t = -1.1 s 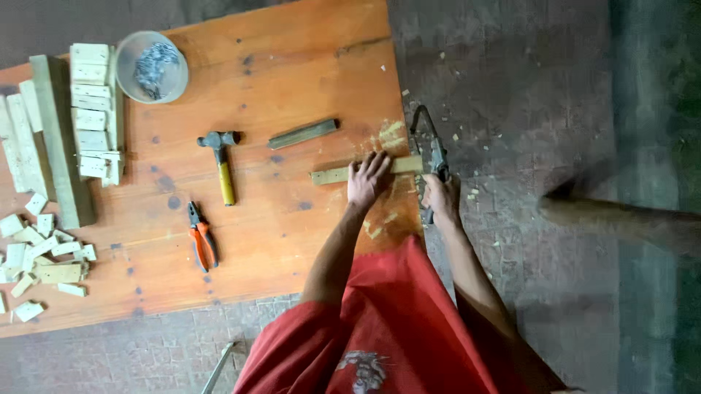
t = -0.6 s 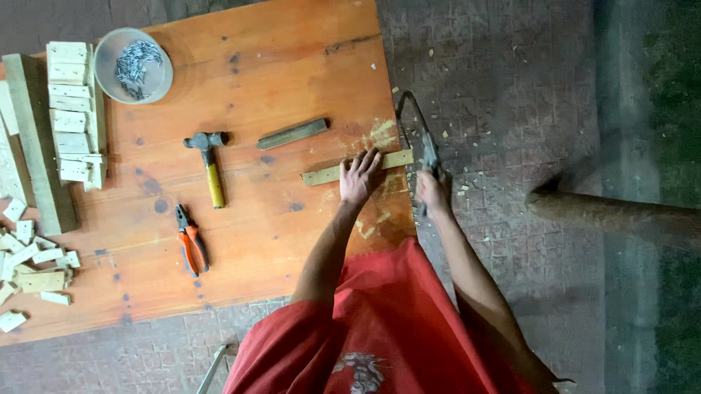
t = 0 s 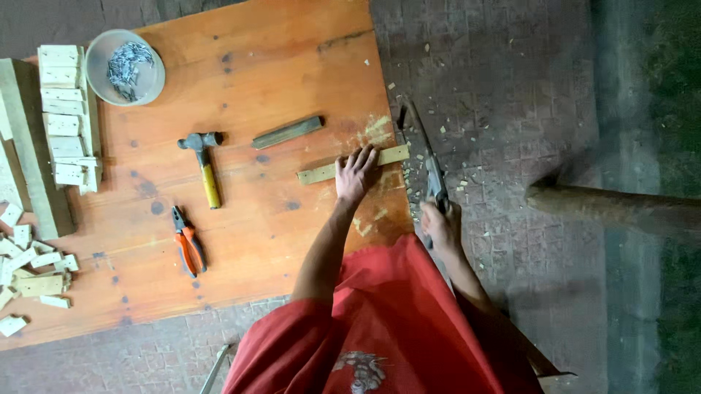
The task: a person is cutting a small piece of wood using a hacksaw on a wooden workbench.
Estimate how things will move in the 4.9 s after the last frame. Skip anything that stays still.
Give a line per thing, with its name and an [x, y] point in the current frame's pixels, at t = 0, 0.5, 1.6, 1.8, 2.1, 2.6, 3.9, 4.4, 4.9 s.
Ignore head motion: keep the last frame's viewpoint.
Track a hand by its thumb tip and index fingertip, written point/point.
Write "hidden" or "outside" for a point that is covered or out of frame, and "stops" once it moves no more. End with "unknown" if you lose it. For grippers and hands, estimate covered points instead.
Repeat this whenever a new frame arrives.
hacksaw: [430, 164] [422, 142] [418, 134] [420, 145] [423, 143] [428, 153] [423, 138] [431, 156] [456, 168]
left hand: [380, 166]/[377, 148] [378, 163]/[376, 145] [378, 166]/[376, 148] [379, 167]/[377, 149] [380, 166]/[377, 148] [378, 168]/[378, 150] [378, 166]/[377, 148] [361, 177]/[377, 153] [378, 168]/[374, 144]
right hand: [422, 204]/[428, 221] [414, 178]/[417, 196] [411, 158]/[413, 172] [411, 178]/[415, 200] [415, 179]/[419, 198] [419, 189]/[424, 206] [413, 168]/[416, 185] [423, 185]/[429, 187] [446, 195]/[453, 215]

